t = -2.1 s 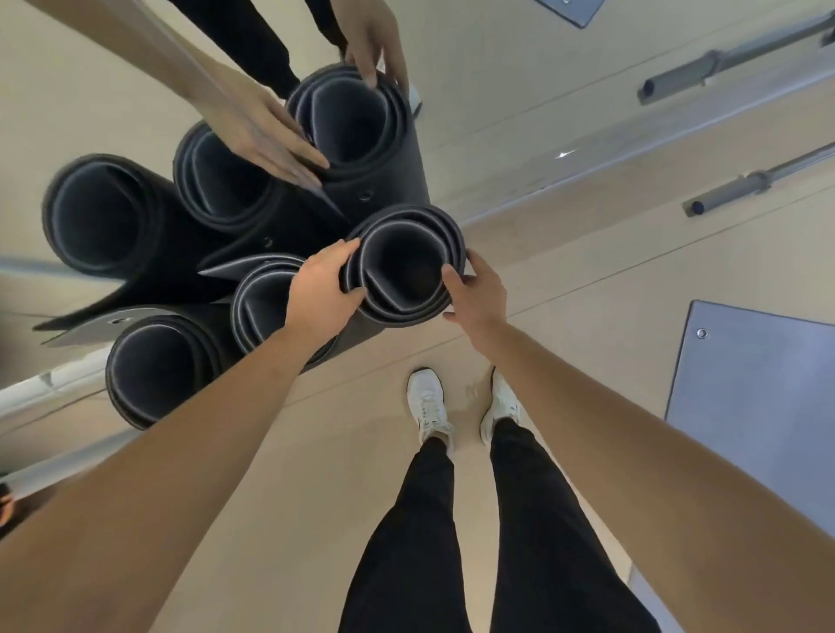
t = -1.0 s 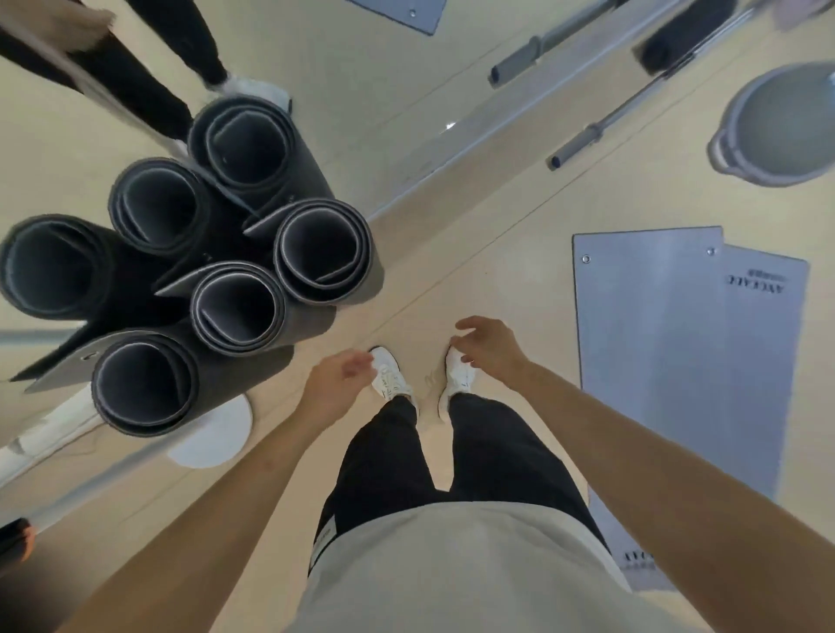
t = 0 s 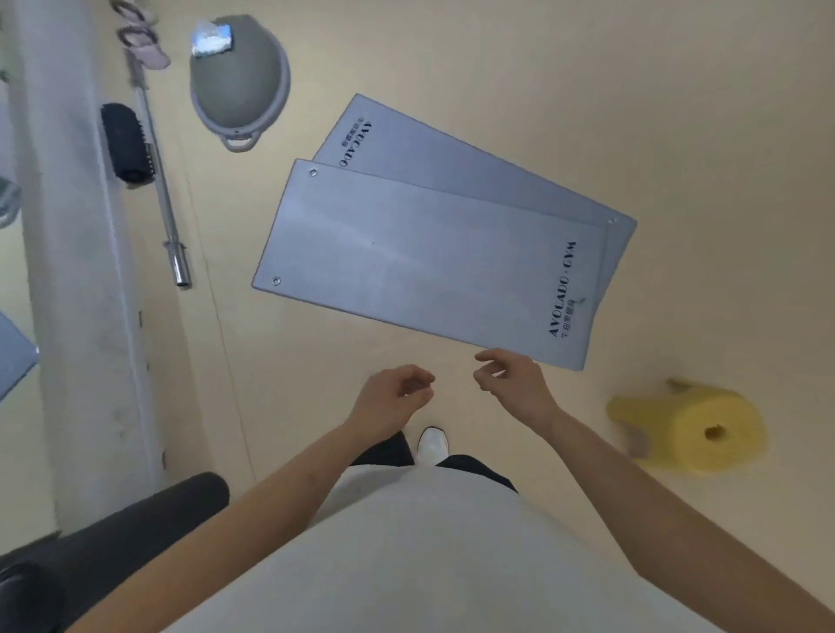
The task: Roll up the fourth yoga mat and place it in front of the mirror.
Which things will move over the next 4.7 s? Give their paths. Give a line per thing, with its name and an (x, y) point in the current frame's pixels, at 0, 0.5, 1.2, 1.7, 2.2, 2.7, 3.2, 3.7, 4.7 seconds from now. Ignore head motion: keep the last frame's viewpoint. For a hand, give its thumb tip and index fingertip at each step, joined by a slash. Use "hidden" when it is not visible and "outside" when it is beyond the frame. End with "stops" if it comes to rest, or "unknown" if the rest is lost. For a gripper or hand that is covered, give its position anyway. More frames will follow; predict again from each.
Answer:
blue yoga mat with black underside: (431, 261) (431, 261) (431, 261) (431, 261) (492, 292) (483, 283) (442, 275) (447, 288) (477, 307)
left hand: (427, 393)/(434, 384) (568, 273)/(575, 271) (668, 221)/(662, 217) (642, 292)/(637, 288) (600, 325)/(575, 321) (591, 323)/(586, 328) (574, 338)/(571, 344) (589, 386)/(577, 391) (585, 374)/(570, 363)
right hand: (476, 376)/(474, 363) (649, 298)/(646, 289) (728, 205)/(713, 203) (673, 265)/(662, 262) (603, 304)/(586, 295) (610, 307)/(588, 297) (598, 297)/(593, 288) (609, 332)/(622, 319) (600, 337)/(620, 327)

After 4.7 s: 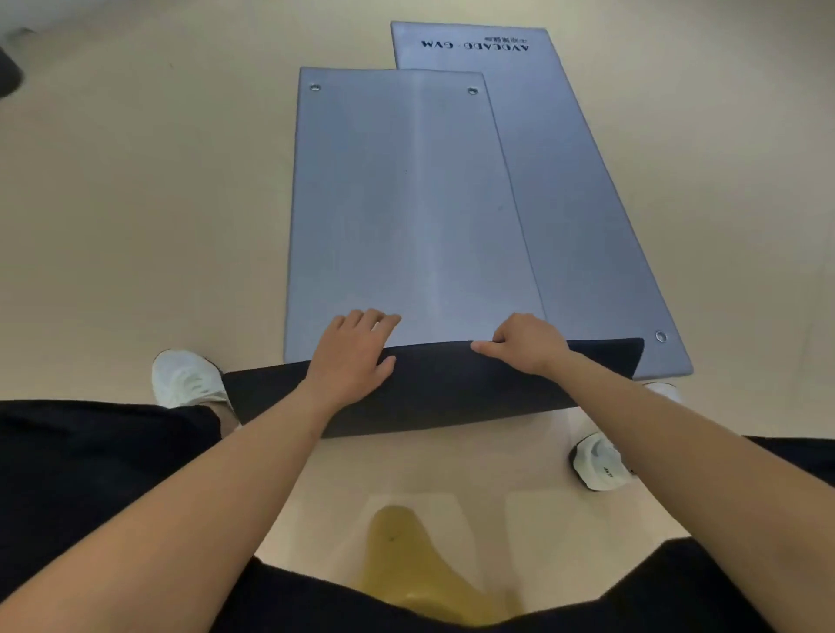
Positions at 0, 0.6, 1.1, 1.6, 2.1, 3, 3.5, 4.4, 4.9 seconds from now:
blue yoga mat with black underside: (417, 261) (435, 309) (439, 324) (445, 345) (438, 350) (435, 343) (430, 329) (425, 293) (426, 286)
left hand: (390, 357)/(391, 317) (416, 447)/(406, 370) (411, 429)/(411, 395) (416, 435)/(397, 409) (414, 408)/(381, 400) (426, 414)/(405, 367) (422, 355)/(408, 339) (410, 342)/(399, 289) (414, 317)/(404, 273)
right hand: (474, 340)/(516, 354) (466, 363)/(490, 369) (476, 427)/(473, 375) (468, 430)/(486, 414) (455, 400)/(485, 388) (452, 384)/(453, 356) (457, 378)/(464, 335) (448, 308)/(453, 279) (462, 319)/(457, 274)

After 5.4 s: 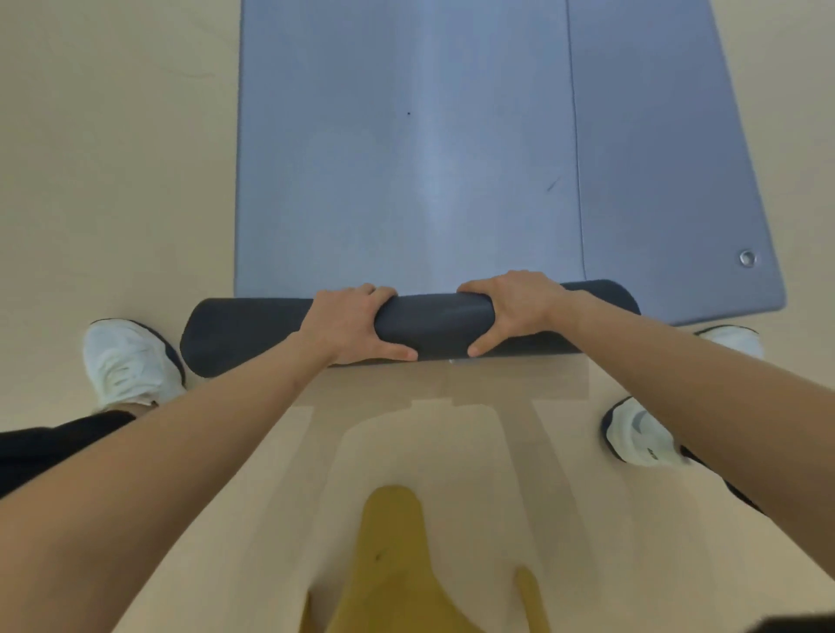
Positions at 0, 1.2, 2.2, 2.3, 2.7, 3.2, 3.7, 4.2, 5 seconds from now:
blue yoga mat with black underside: (420, 300) (422, 322) (435, 272) (436, 264) (436, 235) (439, 213) (432, 285) (430, 383) (429, 355)
left hand: (416, 352)/(394, 299) (426, 312)/(404, 292) (415, 287)/(403, 245) (412, 267)/(397, 232) (417, 288)/(403, 205) (422, 252)/(413, 187) (418, 324)/(410, 269) (429, 435)/(413, 372) (417, 365)/(404, 327)
right hand: (468, 353)/(459, 296) (455, 367)/(468, 299) (456, 323)/(474, 255) (455, 305)/(472, 244) (457, 237)/(490, 196) (461, 247)/(478, 183) (459, 324)/(483, 270) (469, 427)/(480, 355) (476, 410)/(462, 328)

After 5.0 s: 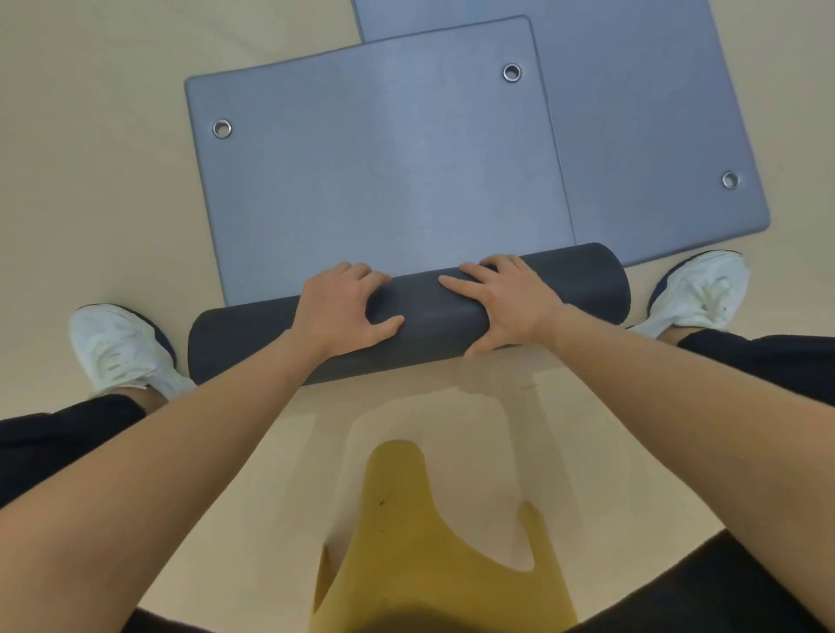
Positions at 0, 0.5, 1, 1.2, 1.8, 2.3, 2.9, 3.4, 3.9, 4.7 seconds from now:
blue yoga mat with black underside: (412, 307) (410, 285) (402, 245) (397, 232) (380, 188) (373, 155) (376, 128) (399, 253) (403, 327) (409, 266)
left hand: (401, 317)/(385, 282) (410, 333)/(378, 279) (396, 247)/(374, 208) (389, 212)/(368, 191) (386, 251)/(345, 166) (389, 184)/(344, 119) (381, 164)/(363, 88) (396, 277)/(382, 221) (397, 349)/(382, 283) (406, 299)/(391, 223)
right hand: (464, 356)/(444, 278) (453, 307)/(439, 245) (441, 276)/(461, 219) (434, 247)/(455, 192) (418, 138)/(434, 130) (431, 193)/(443, 109) (430, 150)/(431, 80) (448, 266)/(448, 209) (452, 334)/(444, 285) (492, 279)/(507, 215)

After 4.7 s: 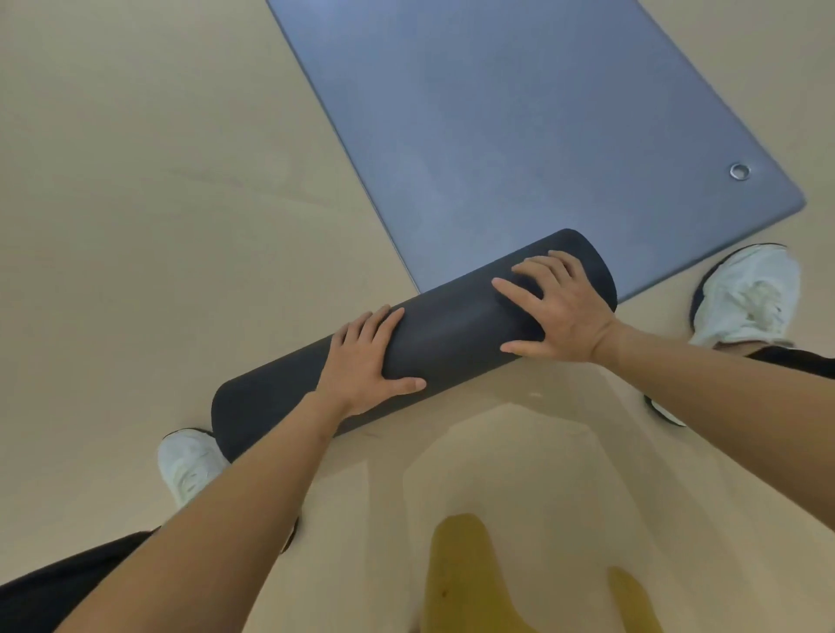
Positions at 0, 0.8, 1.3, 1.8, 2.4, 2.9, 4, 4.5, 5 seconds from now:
blue yoga mat with black underside: (420, 346) (402, 295) (399, 294) (343, 346) (138, 568) (166, 552) outside outside hidden
left hand: (424, 378)/(397, 309) (469, 312)/(419, 247) (446, 281)/(423, 229) (464, 355)/(456, 275) (374, 523)/(226, 404) (241, 499)/(200, 411) outside outside unknown
right hand: (502, 340)/(500, 277) (529, 249)/(556, 190) (532, 223)/(555, 169) (520, 283)/(529, 198) (212, 420)/(277, 303) (343, 400)/(331, 304) unknown

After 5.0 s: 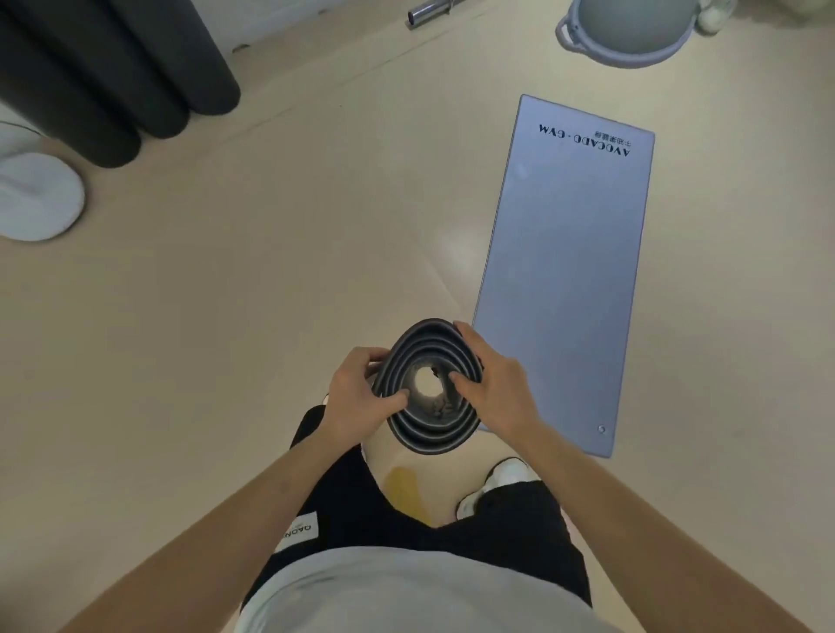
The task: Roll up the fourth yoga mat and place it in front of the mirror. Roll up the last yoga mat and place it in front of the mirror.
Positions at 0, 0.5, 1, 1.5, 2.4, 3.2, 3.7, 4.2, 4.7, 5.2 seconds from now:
blue yoga mat with black underside: (429, 386) (348, 327) (320, 116) outside outside outside outside outside outside hidden
left hand: (409, 393)/(390, 358) (285, 308)/(271, 266) (271, 33)/outside outside outside outside outside outside outside (364, 125)/(382, 134)
right hand: (451, 374)/(457, 320) (350, 282)/(348, 218) (330, 1)/outside outside outside outside outside outside outside (352, 202)/(368, 203)

